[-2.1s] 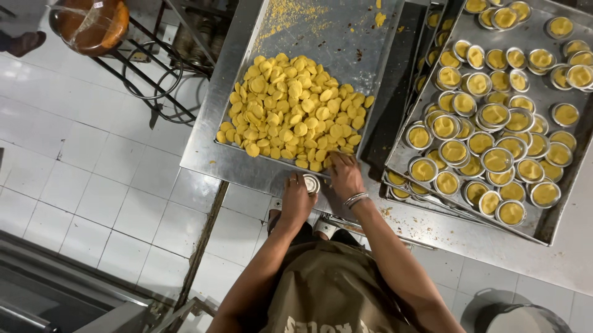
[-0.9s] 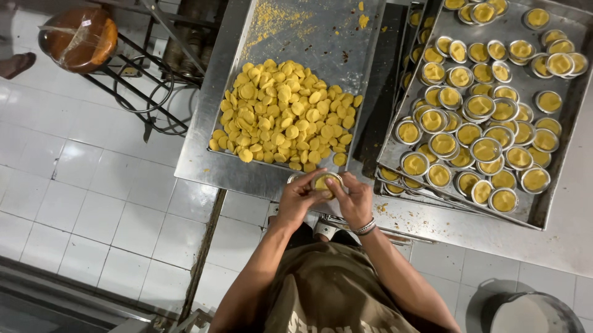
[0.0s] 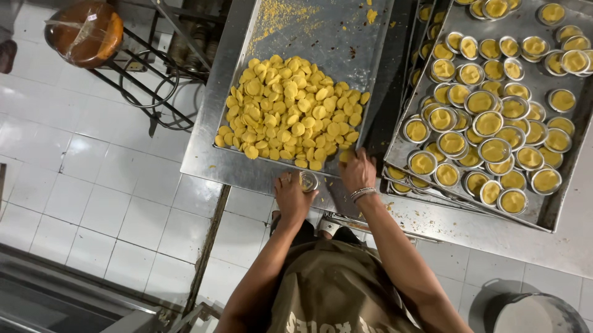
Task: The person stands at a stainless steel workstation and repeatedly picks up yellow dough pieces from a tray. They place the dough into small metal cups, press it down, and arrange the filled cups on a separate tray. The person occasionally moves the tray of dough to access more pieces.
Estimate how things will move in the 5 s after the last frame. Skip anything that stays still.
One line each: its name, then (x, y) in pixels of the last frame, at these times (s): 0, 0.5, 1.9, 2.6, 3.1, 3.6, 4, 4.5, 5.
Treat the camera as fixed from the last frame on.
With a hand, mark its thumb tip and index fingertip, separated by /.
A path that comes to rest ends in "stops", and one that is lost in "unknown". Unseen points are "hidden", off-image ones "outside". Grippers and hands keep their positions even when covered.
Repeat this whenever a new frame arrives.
small metal cup: (308, 182) (341, 180) (359, 176) (467, 143) (501, 136) stops
small metal cup: hidden hidden (312, 182) (311, 179) (306, 183) (303, 183) (320, 163) (337, 178) (367, 166)
yellow dough disc: (346, 156) (335, 187) (356, 176) (467, 143) (501, 136) stops
yellow dough disc: hidden hidden hidden hidden hidden (325, 160) (322, 165) (333, 177) (365, 167)
left hand: (318, 192)/(296, 172) (349, 193)/(336, 167) (367, 183)/(347, 152) (324, 181)/(299, 164) (308, 199)/(298, 172) (304, 198)/(296, 174) (323, 183)/(315, 150) (336, 180)/(331, 166) (330, 191)/(323, 175)
right hand: (339, 165)/(347, 156) (351, 188)/(347, 194) (363, 176)/(363, 188) (427, 170)/(426, 156) (325, 157)/(325, 147) (320, 163)/(331, 159) (320, 169)/(331, 160) (335, 177)/(335, 180) (382, 175)/(371, 177)

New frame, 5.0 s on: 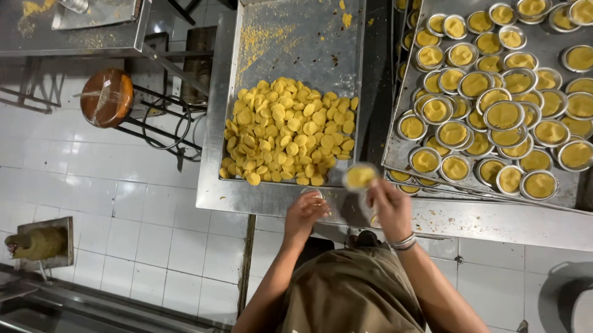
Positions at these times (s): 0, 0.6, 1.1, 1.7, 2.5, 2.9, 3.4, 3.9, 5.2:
small metal cup: (359, 177) (507, 83) (507, 83) (507, 83) (507, 83) (507, 83) (507, 83) (507, 83) hidden
small metal cup: (311, 194) (311, 200) (313, 190) (317, 193) (523, 104) stops
small metal cup: hidden hidden hidden hidden (313, 198) (304, 201) (313, 191) (324, 204) (488, 82)
yellow dough disc: (359, 177) (507, 83) (507, 83) (507, 83) (507, 83) (507, 83) (507, 83) (507, 83) hidden
yellow dough disc: hidden hidden (312, 192) (317, 193) (523, 104) stops
yellow dough disc: hidden hidden hidden hidden hidden (311, 177) (311, 192) (324, 204) (488, 82)
left hand: (328, 207)/(319, 192) (323, 209)/(300, 194) (324, 206)/(306, 175) (316, 190)/(311, 181) (326, 206)/(304, 194) (317, 211)/(296, 196) (315, 197)/(304, 182) (321, 200)/(317, 193) (309, 198)/(292, 181)
right hand: (374, 184)/(364, 188) (308, 171)/(311, 169) (310, 188)/(315, 179) (322, 186)/(323, 197) (317, 181)/(330, 183) (309, 183)/(319, 172) (312, 196)/(323, 168) (328, 193)/(329, 198) (304, 194)/(310, 182)

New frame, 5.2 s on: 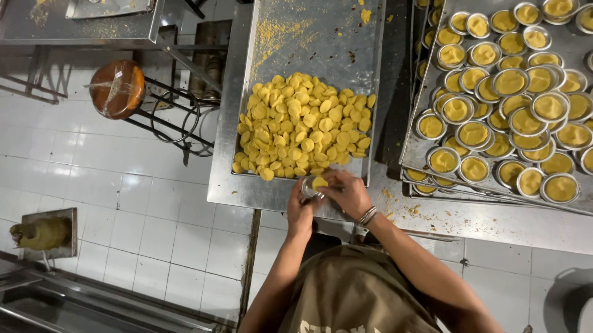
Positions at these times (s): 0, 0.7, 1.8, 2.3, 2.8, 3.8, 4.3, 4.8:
small metal cup: (312, 188) (331, 192) hidden hidden hidden hidden hidden hidden
yellow dough disc: (320, 182) (331, 192) hidden hidden hidden hidden hidden hidden
left hand: (322, 195)/(304, 177) (329, 193)/(324, 181) unknown
right hand: (317, 191)/(323, 178) (332, 189)/(335, 194) (192, 235)/(188, 205) (70, 286)/(77, 267) (22, 216)/(33, 210) (44, 26)/(50, 18) outside outside

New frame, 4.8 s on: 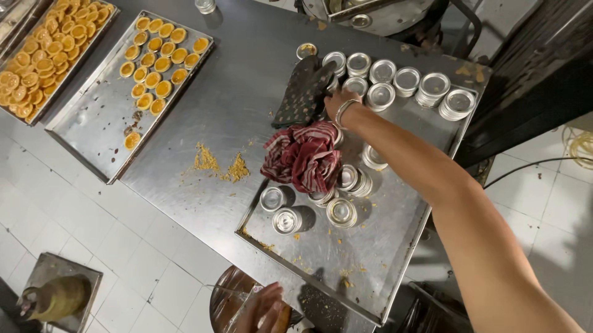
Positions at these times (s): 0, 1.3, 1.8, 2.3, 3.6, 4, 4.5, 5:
short stack of metal cups: (286, 220) (286, 220) (280, 306) outside outside outside outside outside
tall stack of metal cups: hidden (393, 112) outside outside outside outside outside outside
left hand: (283, 305)/(280, 284) (301, 228)/(270, 202) unknown
right hand: (341, 116)/(332, 104) (373, 125)/(384, 96) outside outside outside outside outside outside

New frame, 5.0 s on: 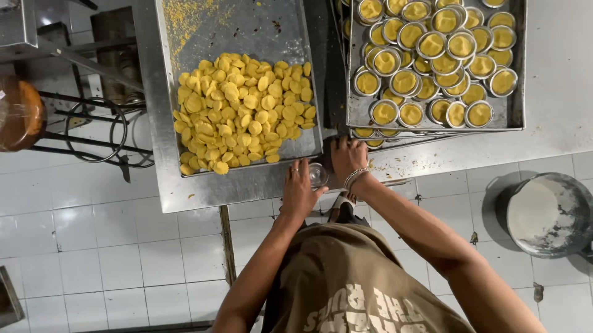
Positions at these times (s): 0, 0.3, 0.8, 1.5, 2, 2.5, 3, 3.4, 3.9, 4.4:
short stack of metal cups: (316, 175) (311, 175) (289, 177) stops
tall stack of metal cups: (337, 179) (331, 171) (321, 159) (325, 160) stops
small metal cup: hidden hidden hidden (277, 176) (250, 169) (277, 150) (285, 162) (374, 86) (418, 41) (418, 41)
small metal cup: hidden hidden hidden hidden hidden hidden hidden (288, 175) (290, 177) (274, 161)
yellow dough disc: hidden hidden hidden hidden (279, 139) (278, 155) (283, 162) (374, 86) (418, 41) (418, 41)
left hand: (326, 188)/(306, 159) (320, 187)/(305, 164) (297, 191)/(286, 165) (288, 184)/(272, 165) (257, 174)/(241, 160) (278, 153)/(276, 139) (289, 162)/(285, 147) (290, 184)/(280, 155) (291, 189)/(282, 166) (266, 156)/(274, 158)
right hand: (337, 157)/(334, 144) (336, 178)/(334, 145) (323, 170)/(323, 141) (284, 135)/(282, 129) (281, 147)/(284, 134) (282, 151)/(279, 141) (288, 152)/(287, 156) (347, 120)/(343, 115) (292, 122)/(289, 112) (277, 168)/(281, 157)

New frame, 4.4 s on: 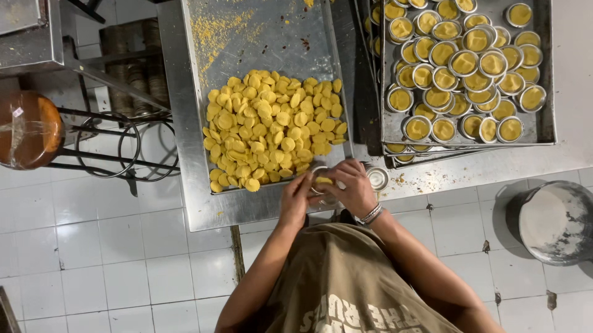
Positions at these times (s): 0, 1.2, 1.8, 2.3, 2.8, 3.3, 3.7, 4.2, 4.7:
small metal cup: (321, 179) (465, 63) stops
small metal cup: hidden (329, 192) (328, 192) (323, 177) (324, 186) (445, 78) stops
small metal cup: hidden hidden hidden hidden hidden (330, 192) (327, 194) (326, 178) (321, 191)
yellow dough disc: (323, 180) (465, 63) stops
yellow dough disc: hidden hidden (305, 169) (324, 175) (323, 186) (445, 78) stops
yellow dough disc: hidden hidden hidden hidden hidden hidden (281, 141) (324, 177) (320, 191)
left hand: (311, 175)/(317, 175) (287, 147)/(285, 136) (311, 175)/(301, 168) (328, 181)/(314, 162) (326, 179)/(324, 166) (280, 149)/(273, 141) (285, 144)/(279, 138) (328, 182)/(319, 167) (324, 189)/(318, 180)
right hand: (321, 185)/(324, 174) (352, 171)/(354, 159) (328, 204)/(324, 176) (324, 188)/(327, 162) (330, 176)/(324, 174) (344, 176)/(346, 163) (327, 209)/(327, 179) (323, 194)/(335, 158) (324, 182)/(325, 186)

